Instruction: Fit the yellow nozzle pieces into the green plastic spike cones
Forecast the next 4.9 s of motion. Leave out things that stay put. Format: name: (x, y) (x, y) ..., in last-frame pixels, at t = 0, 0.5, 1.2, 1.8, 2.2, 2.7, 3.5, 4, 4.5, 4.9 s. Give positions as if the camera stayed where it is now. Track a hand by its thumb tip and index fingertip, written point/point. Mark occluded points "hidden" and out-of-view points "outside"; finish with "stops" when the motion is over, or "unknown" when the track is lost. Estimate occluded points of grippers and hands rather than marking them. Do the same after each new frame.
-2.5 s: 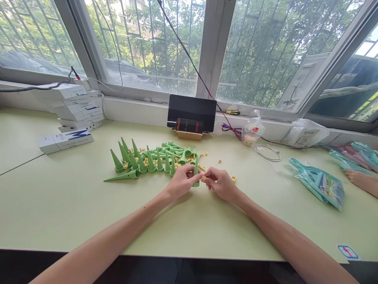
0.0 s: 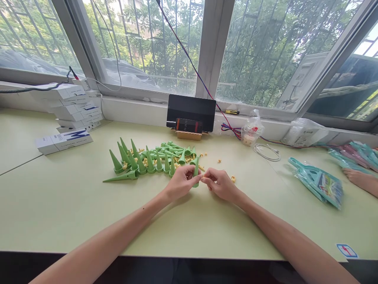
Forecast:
green spike cone: (196, 174) (196, 172) (199, 175) (199, 173) (201, 182) (172, 188) (152, 166) stops
green spike cone: (172, 168) (172, 168) (172, 168) (172, 168) (172, 168) (172, 168) (172, 168) (172, 168) (170, 164) (162, 164)
left hand: (205, 176)/(200, 180) (206, 171)/(200, 177) (205, 168)/(199, 176) (202, 167)/(203, 169) (208, 177)/(202, 183) (178, 184)/(171, 192) (161, 172)/(151, 170) (185, 183)/(184, 174) (181, 184)/(180, 171) (174, 182)/(173, 169)
right hand: (202, 179)/(206, 183) (205, 174)/(206, 178) (209, 168)/(214, 177) (209, 167)/(217, 183) stops

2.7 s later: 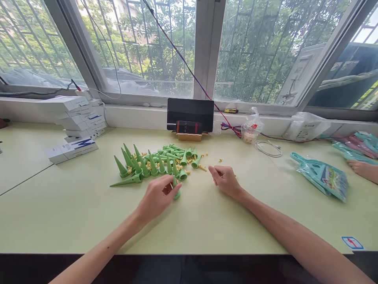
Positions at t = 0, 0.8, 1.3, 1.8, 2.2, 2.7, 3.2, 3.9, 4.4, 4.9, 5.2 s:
green spike cone: (175, 189) (155, 168) (156, 170) (156, 170) (154, 170) (151, 170) stops
green spike cone: (196, 163) (196, 163) (196, 163) (196, 163) (196, 163) (196, 163) (196, 163) (196, 163) (198, 161) (193, 172) (193, 172)
yellow nozzle piece: (203, 167) (203, 167) (203, 167) (203, 167) (203, 167) (203, 167) (203, 167) (203, 167) (202, 167) (207, 171) (209, 173)
green spike cone: (182, 173) (182, 173) (182, 173) (182, 173) (182, 173) (182, 173) (185, 172) (178, 172) (173, 172) stops
green spike cone: (175, 169) (175, 169) (175, 169) (172, 166) (165, 166) (161, 167) hidden hidden (161, 168) stops
left hand: (181, 185)/(174, 193) (164, 174)/(154, 172) (188, 184)/(187, 174) (184, 184)/(182, 172) (177, 183)/(176, 171) (171, 183)/(169, 172) (188, 166)/(184, 170) (183, 170)/(180, 174) (198, 167)/(196, 171) (196, 172)/(195, 174) (196, 173)/(192, 176)
right hand: (209, 167)/(219, 181) (209, 168)/(220, 182) (209, 168)/(219, 182) (209, 168)/(218, 182) (209, 168)/(218, 182) (209, 168)/(219, 182) (211, 167)/(214, 175) (215, 166)/(213, 166) (207, 177)/(200, 170) (209, 175)/(206, 174) (209, 176)/(207, 174)

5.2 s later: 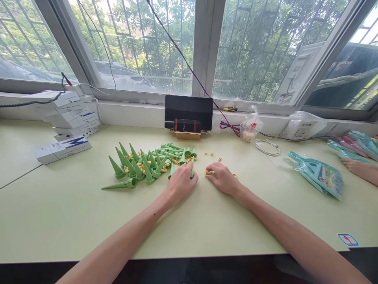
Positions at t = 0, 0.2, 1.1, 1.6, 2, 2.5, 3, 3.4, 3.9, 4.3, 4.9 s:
green spike cone: (192, 171) (193, 166) (197, 168) (198, 163) (198, 163) (198, 163) (198, 163) (198, 169) stops
left hand: (195, 172)/(192, 175) (195, 171)/(190, 174) (201, 174)/(198, 164) (203, 171)/(203, 176) (204, 172)/(204, 177) (201, 170)/(201, 177) (195, 164)/(190, 174) (198, 166)/(197, 165) (199, 169)/(200, 169) (199, 169)/(200, 168) (200, 170)/(198, 174)
right hand: (208, 175)/(206, 173) (208, 176)/(203, 172) (210, 174)/(211, 175) (208, 170)/(207, 174) (211, 167)/(209, 173) (209, 171)/(206, 171) (211, 167)/(208, 169) (211, 167)/(208, 169) (210, 168)/(208, 170) (209, 170)/(207, 172) (206, 174)/(204, 175)

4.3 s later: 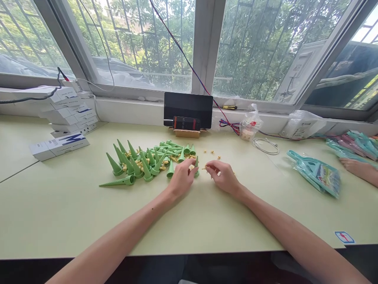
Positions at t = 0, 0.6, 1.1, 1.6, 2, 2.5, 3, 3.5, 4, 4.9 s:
left hand: (197, 167)/(199, 166) (198, 168)/(197, 172) (200, 168)/(197, 172) (201, 168)/(197, 172) (201, 169)/(196, 172) (202, 172)/(199, 175) (201, 175)/(204, 170) (204, 174)/(204, 166) (202, 169)/(201, 164) (204, 176)/(200, 163)
right hand: (208, 168)/(205, 170) (205, 172)/(203, 173) (205, 172)/(203, 173) (204, 172)/(205, 175) (204, 173)/(205, 176) (205, 173)/(206, 177) (206, 173)/(205, 178) (206, 171)/(210, 179) (204, 173)/(204, 175) (206, 171)/(207, 175)

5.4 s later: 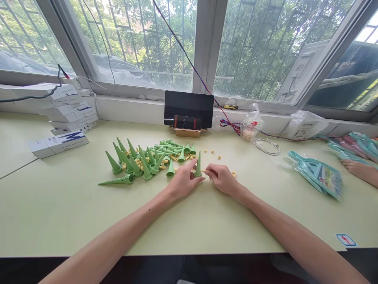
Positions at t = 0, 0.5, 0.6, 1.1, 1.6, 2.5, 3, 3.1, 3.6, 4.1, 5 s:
left hand: (205, 178)/(203, 165) (205, 178)/(203, 164) (205, 178)/(203, 165) (205, 176)/(201, 159) (205, 168)/(197, 157) (205, 177)/(201, 160) (206, 179)/(205, 161) (208, 180)/(206, 161) (205, 179)/(208, 170) stops
right hand: (207, 171)/(209, 177) (208, 171)/(210, 178) (208, 170)/(210, 178) (207, 167)/(210, 177) (205, 170)/(203, 168) (207, 171)/(205, 176) (207, 171)/(206, 176) (206, 172)/(206, 177) (205, 176)/(204, 181) stops

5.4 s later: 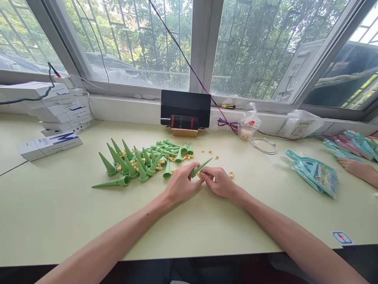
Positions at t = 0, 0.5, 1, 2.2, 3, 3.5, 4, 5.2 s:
yellow nozzle piece: (199, 175) (199, 176) (199, 177) (199, 176) (199, 175) (199, 174) (203, 168) (201, 172)
left hand: (201, 178)/(202, 170) (199, 179)/(202, 170) (198, 180)/(201, 170) (198, 178)/(201, 170) (199, 178)/(200, 169) (201, 176)/(200, 167) (202, 172)/(201, 162) (197, 166)/(194, 177)
right hand: (202, 175)/(205, 183) (202, 174)/(200, 181) (201, 172)/(200, 180) (200, 171)/(201, 181) (200, 171)/(199, 179) (199, 173)/(199, 182) (204, 164)/(206, 173) (203, 169)/(208, 181)

